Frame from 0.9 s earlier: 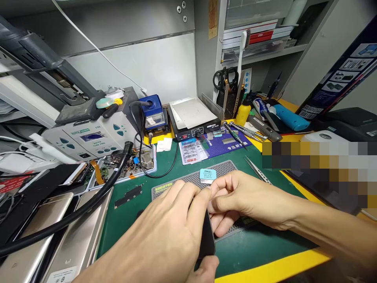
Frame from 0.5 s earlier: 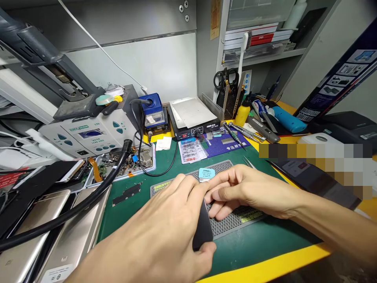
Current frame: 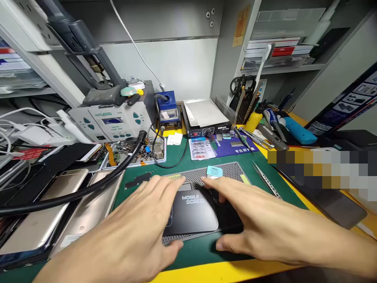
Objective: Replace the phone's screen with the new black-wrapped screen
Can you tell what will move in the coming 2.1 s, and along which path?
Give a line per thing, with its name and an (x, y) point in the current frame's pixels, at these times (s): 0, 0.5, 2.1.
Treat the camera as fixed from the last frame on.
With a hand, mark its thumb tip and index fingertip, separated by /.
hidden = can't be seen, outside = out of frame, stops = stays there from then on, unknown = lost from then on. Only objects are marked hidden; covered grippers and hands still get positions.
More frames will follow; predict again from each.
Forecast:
black-wrapped replacement phone screen: (199, 211) (186, 213) (177, 214)
left hand: (176, 237)/(188, 183) (158, 230)/(175, 182) (157, 229)/(171, 184)
right hand: (222, 238)/(202, 182) (216, 230)/(191, 196) (191, 229)/(179, 199)

